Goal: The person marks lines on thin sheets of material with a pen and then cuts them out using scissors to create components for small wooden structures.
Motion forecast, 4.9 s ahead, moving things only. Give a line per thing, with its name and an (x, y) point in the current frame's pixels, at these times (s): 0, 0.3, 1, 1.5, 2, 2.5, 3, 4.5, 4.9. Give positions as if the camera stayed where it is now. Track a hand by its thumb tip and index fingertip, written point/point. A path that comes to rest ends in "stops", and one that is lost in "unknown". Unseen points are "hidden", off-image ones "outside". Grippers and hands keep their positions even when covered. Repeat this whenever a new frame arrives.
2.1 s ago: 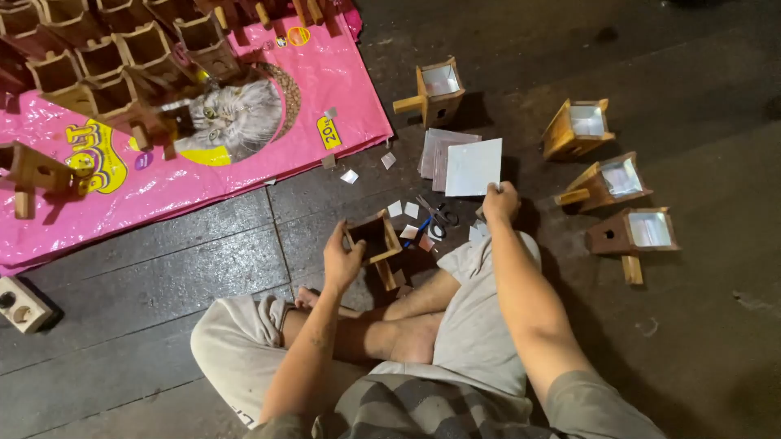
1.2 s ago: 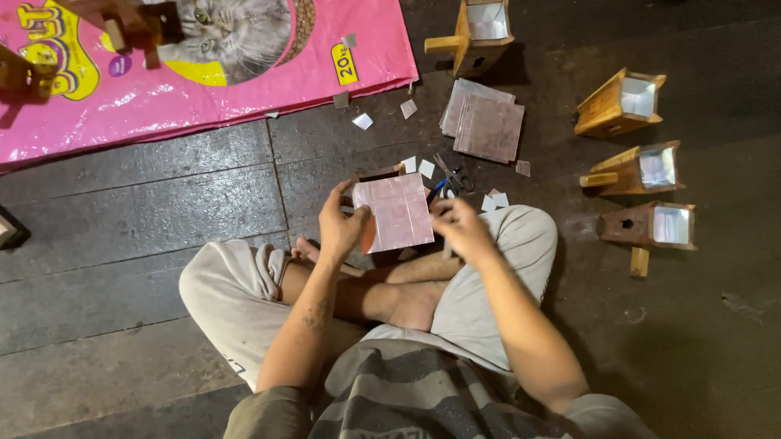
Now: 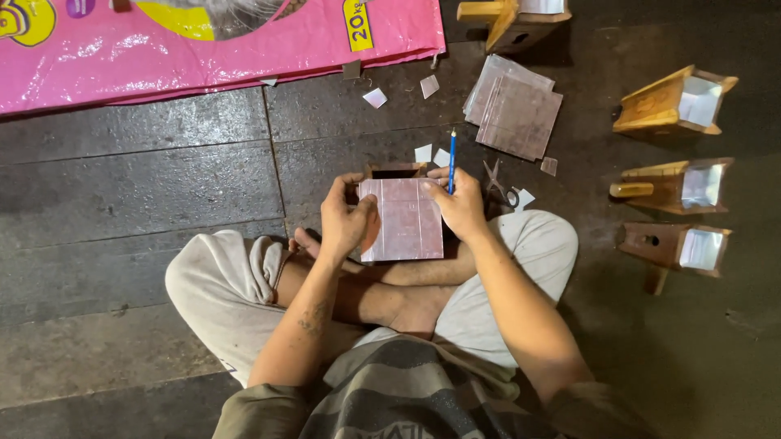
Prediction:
blue pen: (451, 163) (453, 164) (489, 141) (472, 156) (432, 189) (424, 188) (422, 187) (472, 190) (472, 188)
right hand: (426, 184)/(430, 174) (426, 186)/(429, 174) (468, 164)/(509, 122) (456, 153)/(443, 140) (393, 184)/(403, 183) (385, 181)/(397, 184) (380, 184)/(394, 185) (428, 184)/(438, 186) (428, 186)/(438, 187)

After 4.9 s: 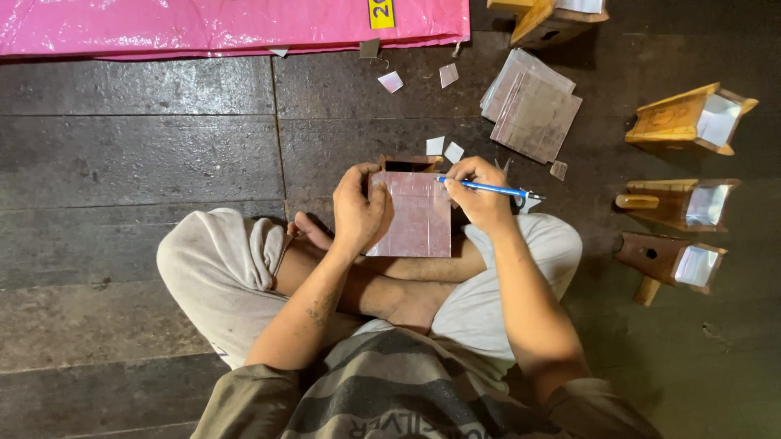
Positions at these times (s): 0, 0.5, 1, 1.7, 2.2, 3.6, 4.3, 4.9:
thin square silvery-pink sheet: (409, 215) (409, 215) (410, 214) (463, 191) (425, 222) (417, 235) stops
blue pen: (488, 188) (463, 187) (476, 183) (557, 241) (512, 213) (489, 213) stops
small wooden box with a peg: (410, 165) (410, 165) (410, 165) (413, 228) (415, 196) stops
left hand: (378, 184)/(377, 168) (379, 183)/(376, 168) (379, 184)/(376, 168) (398, 170)/(402, 145) (384, 196)/(379, 190) (384, 205)/(381, 193) stops
right hand: (443, 182)/(454, 184) (418, 178)/(429, 180) (437, 165)/(445, 165) (497, 209)/(513, 196) (455, 209)/(459, 192) (446, 204)/(446, 189) stops

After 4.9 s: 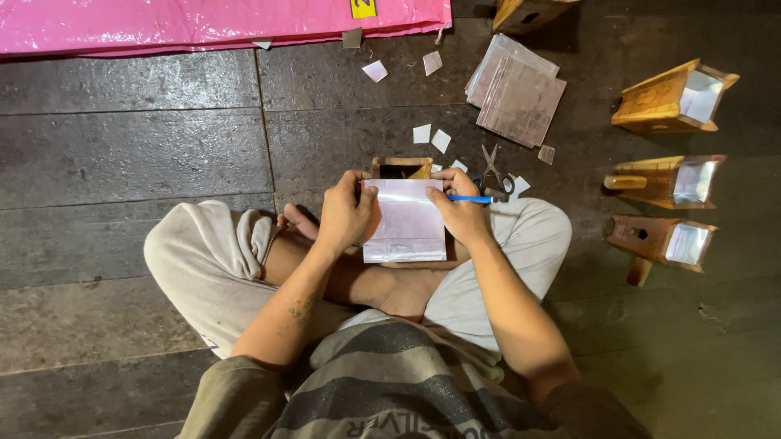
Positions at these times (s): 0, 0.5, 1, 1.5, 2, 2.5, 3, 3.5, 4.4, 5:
thin square silvery-pink sheet: (404, 221) (404, 221) (402, 223) (402, 221) (402, 219) (403, 220) (404, 220) (408, 209) (437, 218) (412, 221)
blue pen: (470, 199) (455, 194) (428, 189) (426, 187) (472, 195) (474, 192) (474, 187) (512, 224) (538, 220) (492, 194)
right hand: (432, 190)/(433, 176) (406, 174)/(421, 174) (382, 184)/(396, 186) (381, 184)/(395, 184) (432, 180)/(437, 180) (435, 183)/(441, 184) (434, 184)/(439, 184) (480, 196)/(472, 188) (482, 195)/(479, 199) (439, 185)/(443, 193)

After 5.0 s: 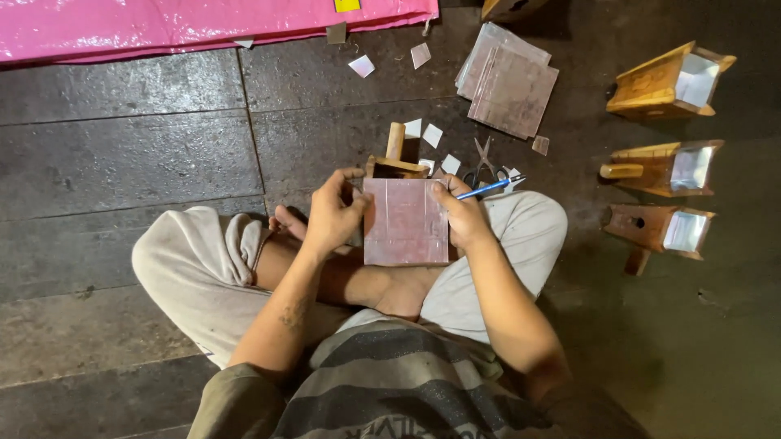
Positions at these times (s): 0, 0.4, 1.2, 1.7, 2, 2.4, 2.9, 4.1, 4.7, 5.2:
blue pen: (486, 190) (475, 192) (476, 195) (478, 192) (477, 191) (477, 190) (469, 199) (421, 190) (471, 200) (471, 195)
right hand: (431, 183)/(435, 190) (420, 192)/(426, 175) (424, 191)/(425, 176) (423, 190)/(424, 176) (423, 189)/(425, 175) (422, 190)/(423, 176) (417, 177)/(427, 178) (377, 186)/(384, 186) (430, 187)/(435, 189) (426, 184)/(433, 186)

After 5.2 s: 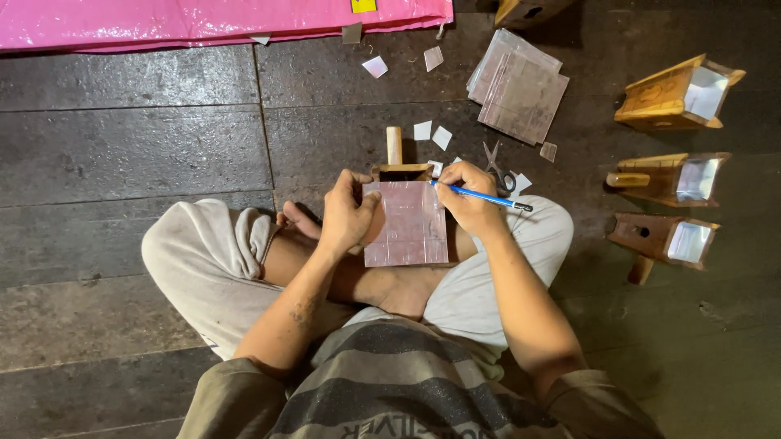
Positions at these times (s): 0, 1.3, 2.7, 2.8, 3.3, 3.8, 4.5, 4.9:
thin square silvery-pink sheet: (405, 223) (414, 225) (437, 219) (432, 221) (407, 277) (405, 224) stops
blue pen: (481, 196) (523, 242) (548, 212) (539, 206) (495, 236) (483, 187) stops
small wooden box with a peg: (402, 172) (402, 172) (389, 177) (387, 180) (402, 178) stops
left hand: (375, 195)/(368, 182) (375, 196)/(367, 182) (380, 193)/(367, 181) (383, 199)/(367, 187) (384, 250)/(378, 224) (380, 195)/(369, 179) stops
right hand: (436, 184)/(443, 186) (469, 223)/(470, 205) (481, 195)/(483, 194) (470, 193)/(470, 193) (427, 240)/(432, 243) (433, 189)/(437, 179) stops

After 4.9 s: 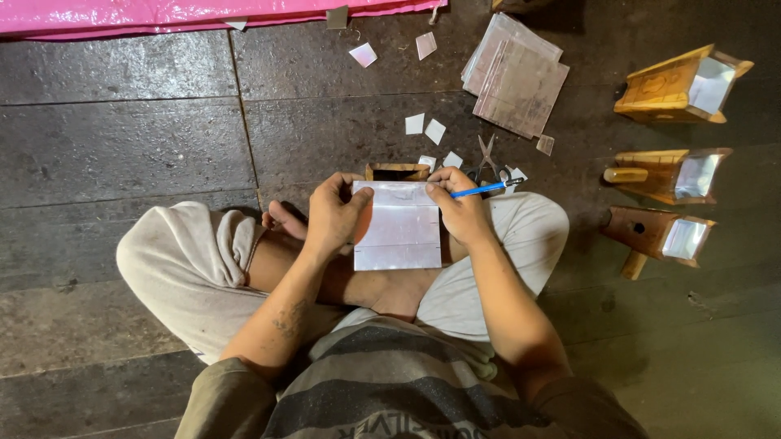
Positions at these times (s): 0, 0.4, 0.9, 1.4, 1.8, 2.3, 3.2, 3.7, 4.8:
blue pen: (483, 188) (483, 188) (483, 188) (517, 205) (437, 200) (426, 191) (453, 183) (477, 196) (478, 188)
right hand: (429, 186)/(427, 180) (428, 186)/(427, 179) (429, 185)/(427, 179) (492, 165)/(481, 162) (384, 190)/(394, 187) (378, 183)/(388, 184) (401, 175)/(410, 175) (428, 186)/(437, 186) (430, 185)/(439, 184)

